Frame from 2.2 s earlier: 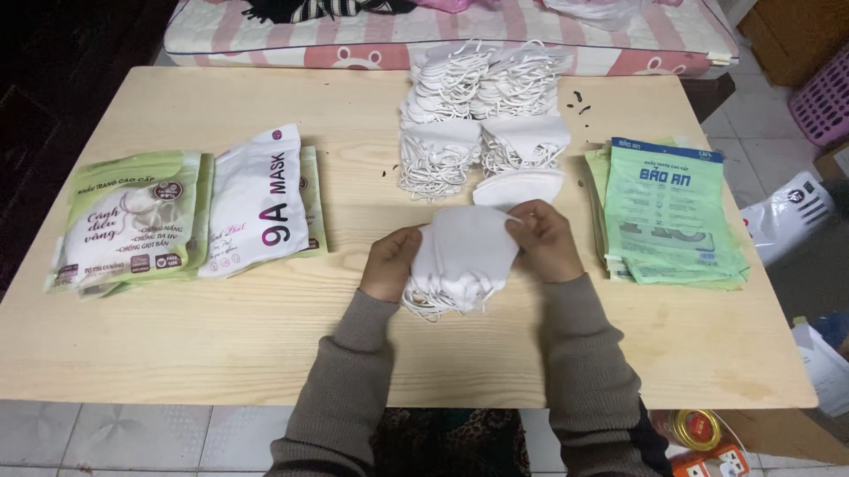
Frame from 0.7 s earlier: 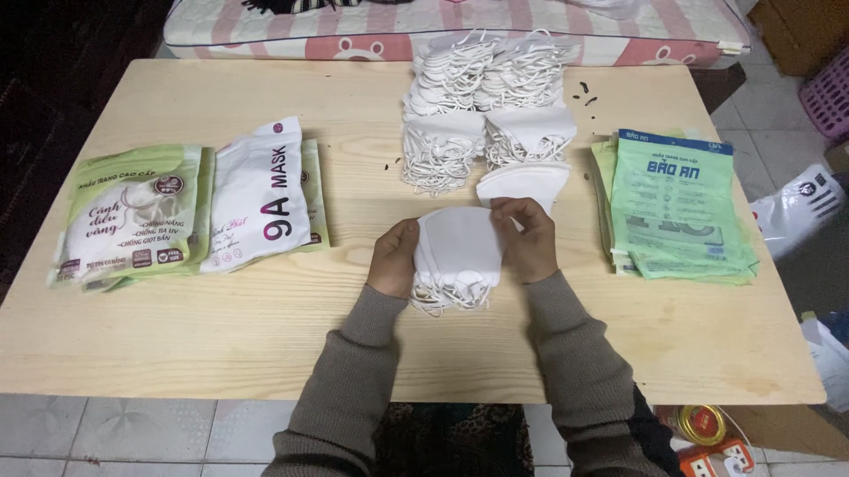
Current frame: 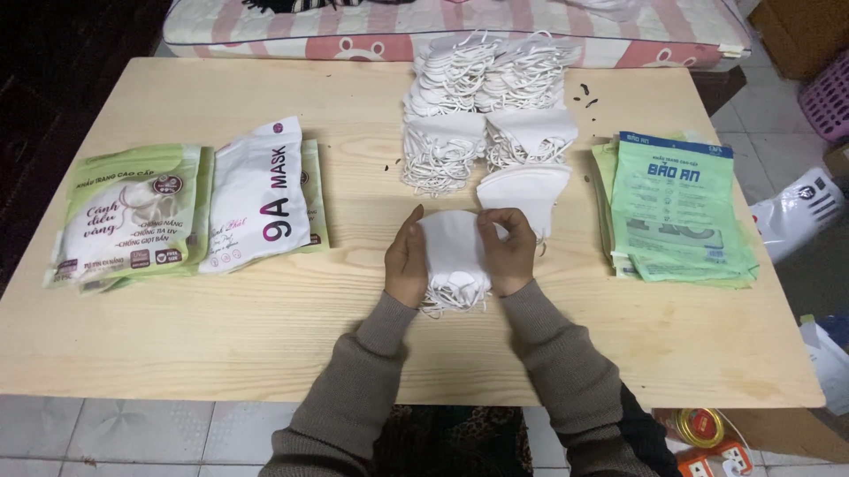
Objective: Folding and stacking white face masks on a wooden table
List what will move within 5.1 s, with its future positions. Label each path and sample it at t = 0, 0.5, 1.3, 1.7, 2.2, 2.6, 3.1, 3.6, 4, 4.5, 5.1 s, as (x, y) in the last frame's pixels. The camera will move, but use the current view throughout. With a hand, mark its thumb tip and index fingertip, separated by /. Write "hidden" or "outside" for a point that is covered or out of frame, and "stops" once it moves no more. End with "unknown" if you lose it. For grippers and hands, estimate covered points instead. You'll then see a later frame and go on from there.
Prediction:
white face mask: hidden (519, 194) (539, 185) (461, 244) hidden hidden hidden hidden hidden hidden hidden
white face mask: hidden hidden hidden hidden (516, 197) (514, 199) (529, 191) (483, 233) (469, 244) (487, 241) (465, 245)
left hand: (410, 228)/(419, 209) (416, 229)/(412, 198) (434, 235)/(441, 223) (438, 225)/(441, 221) (434, 231)/(442, 228) (432, 229)/(443, 227) (431, 229)/(441, 228) (422, 219)/(439, 225) stops
right hand: (479, 215)/(486, 218) (534, 201)/(555, 168) (593, 182)/(600, 182) (494, 218)/(494, 211) (528, 203)/(549, 170) (540, 192)/(539, 189) (571, 182)/(581, 183) (524, 216)/(532, 200) (502, 231)/(503, 218) (523, 214)/(528, 197) (500, 219)/(500, 201)

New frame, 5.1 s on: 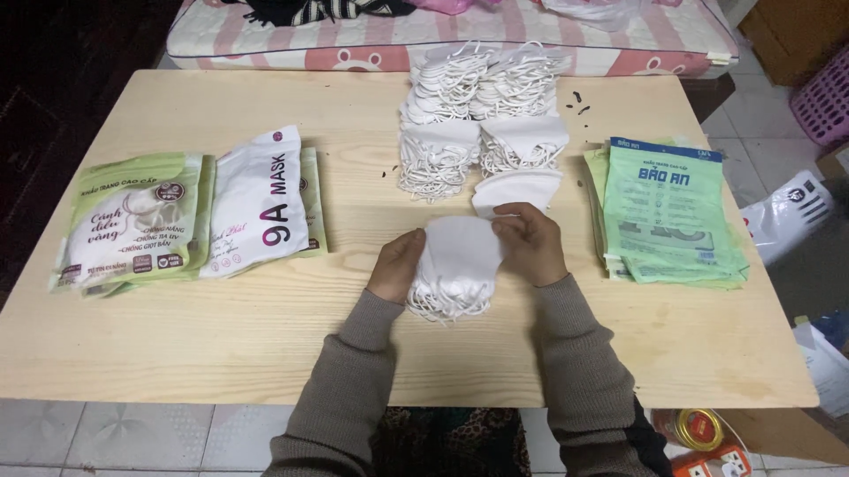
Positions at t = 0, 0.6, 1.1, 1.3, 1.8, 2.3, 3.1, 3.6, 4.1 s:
white face mask: hidden hidden hidden (515, 200) (511, 206) (471, 256) hidden hidden hidden
white face mask: hidden hidden hidden hidden hidden hidden (511, 204) (509, 206) (533, 205)
left hand: (423, 231)/(439, 234) (427, 238)/(430, 228) (394, 221)/(402, 211) (399, 226)/(404, 211) (427, 245)/(441, 233) stops
right hand: (496, 226)/(495, 208) (484, 227)/(481, 217) (527, 202)/(557, 168) (532, 199)/(548, 175) (530, 201)/(532, 196) (494, 232)/(493, 223) (520, 215)/(529, 188) (528, 207)/(539, 193) (567, 190)/(577, 176)

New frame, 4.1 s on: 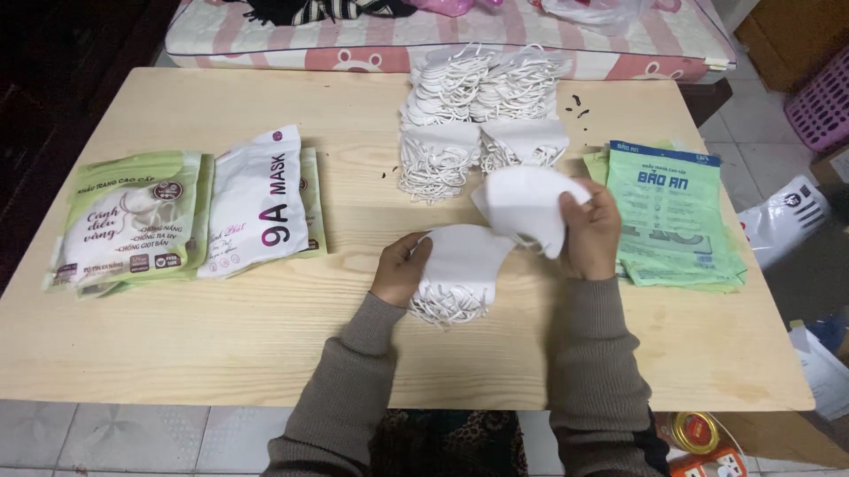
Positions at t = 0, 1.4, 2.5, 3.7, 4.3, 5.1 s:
thick stack of white face masks: (458, 272) (460, 265) (449, 279) (442, 287) (495, 215) (502, 214)
small stack of white face masks: (494, 205) (533, 192) (464, 245) (377, 221) (423, 254) (416, 246)
white face mask: (532, 207) (465, 243) hidden hidden hidden hidden
left hand: (429, 240)/(437, 232) (428, 242)/(435, 231) (420, 237)/(416, 217) (354, 215)/(343, 192) (408, 233)/(409, 220) (389, 225)/(392, 215)
right hand: (566, 192)/(576, 178) (553, 189)/(559, 188) (496, 225)/(504, 206) (439, 284)/(447, 233) (488, 238)/(514, 185) (491, 229)/(501, 192)

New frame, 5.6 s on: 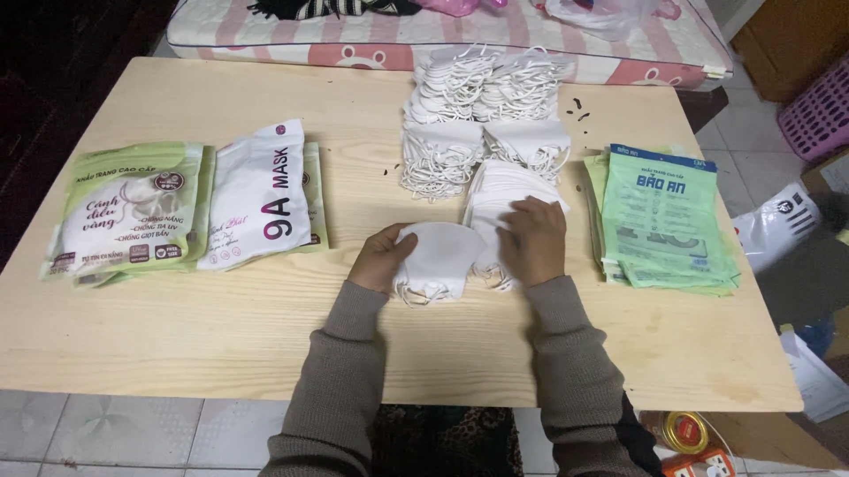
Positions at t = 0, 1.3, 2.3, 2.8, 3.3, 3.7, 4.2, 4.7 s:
white face mask: (499, 238) (444, 259) hidden hidden hidden hidden hidden hidden
white face mask: hidden hidden (502, 238) (501, 238) (470, 268) (444, 259) hidden hidden
white face mask: hidden hidden hidden hidden hidden hidden (506, 229) (463, 269)
left hand: (416, 236)/(422, 225) (429, 238)/(435, 222) (411, 242)/(419, 226) (418, 238)/(422, 229) (419, 226)/(435, 244) (427, 240)/(431, 240) (411, 237)/(414, 236) (429, 244)/(439, 247)
right hand: (500, 229)/(502, 221) (456, 250)/(468, 206) (503, 240)/(517, 214) (507, 233)/(517, 219) (474, 251)/(482, 227) (498, 222)/(507, 208) (527, 211)/(533, 208) (467, 250)/(470, 236)

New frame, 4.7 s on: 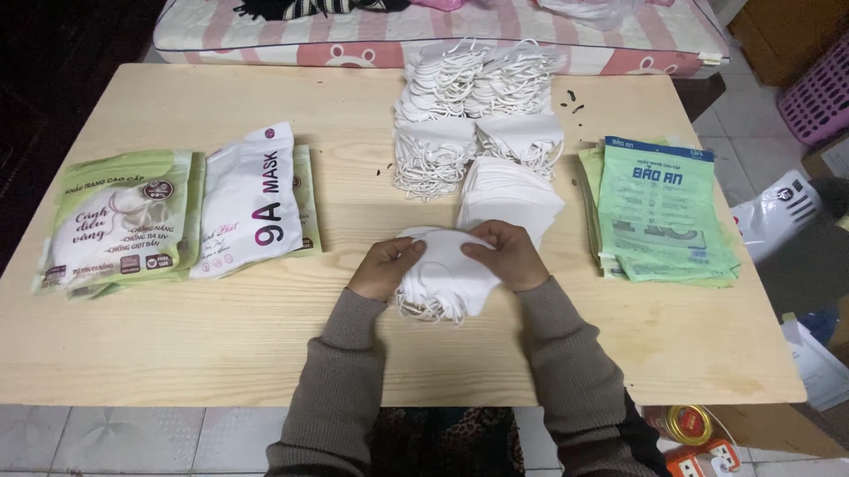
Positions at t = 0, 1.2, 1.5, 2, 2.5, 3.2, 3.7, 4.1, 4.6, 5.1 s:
white face mask: hidden (499, 230) (499, 236) (464, 253) (447, 264) hidden hidden hidden hidden hidden
white face mask: hidden hidden hidden hidden hidden (498, 222) (468, 256) (450, 265) hidden hidden
white face mask: hidden hidden hidden hidden hidden hidden hidden hidden (496, 221) (509, 234)
left hand: (423, 244)/(433, 247) (422, 246)/(432, 245) (421, 246)/(426, 242) (413, 237)/(425, 231) stops
right hand: (461, 249)/(465, 234) (503, 235)/(525, 204) (504, 229)/(519, 213) (481, 235)/(492, 223) (463, 237)/(468, 232) (510, 211)/(515, 209) (477, 232)/(481, 219) (460, 242)/(465, 232) (505, 223)/(523, 196) (532, 207)/(536, 202)

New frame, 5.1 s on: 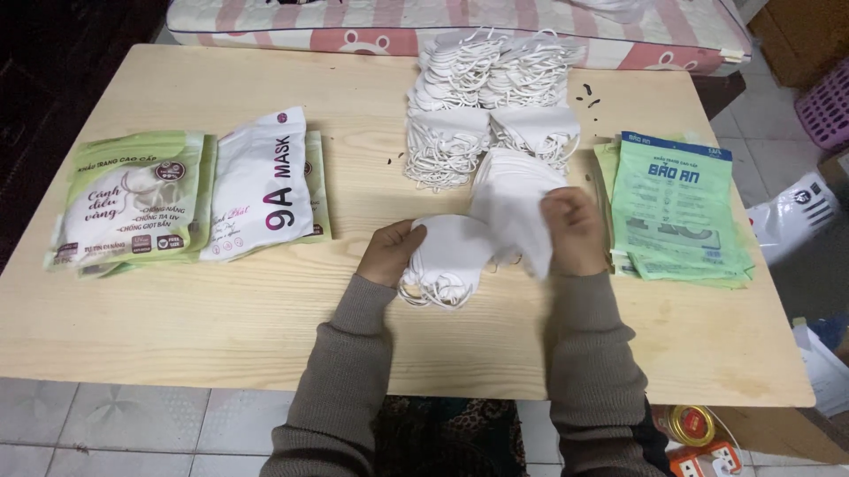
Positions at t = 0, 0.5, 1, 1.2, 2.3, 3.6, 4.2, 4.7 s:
white face mask: (521, 227) (463, 252) (464, 252) (464, 253) hidden hidden hidden hidden
white face mask: hidden hidden hidden (506, 212) (463, 257) hidden hidden hidden
right hand: (545, 200)/(550, 196) (483, 227)/(483, 220) (521, 208)/(529, 194) (521, 213)/(533, 196) (479, 234)/(482, 232) (494, 224)/(499, 221) (538, 212)/(563, 182) (555, 210)/(557, 206)

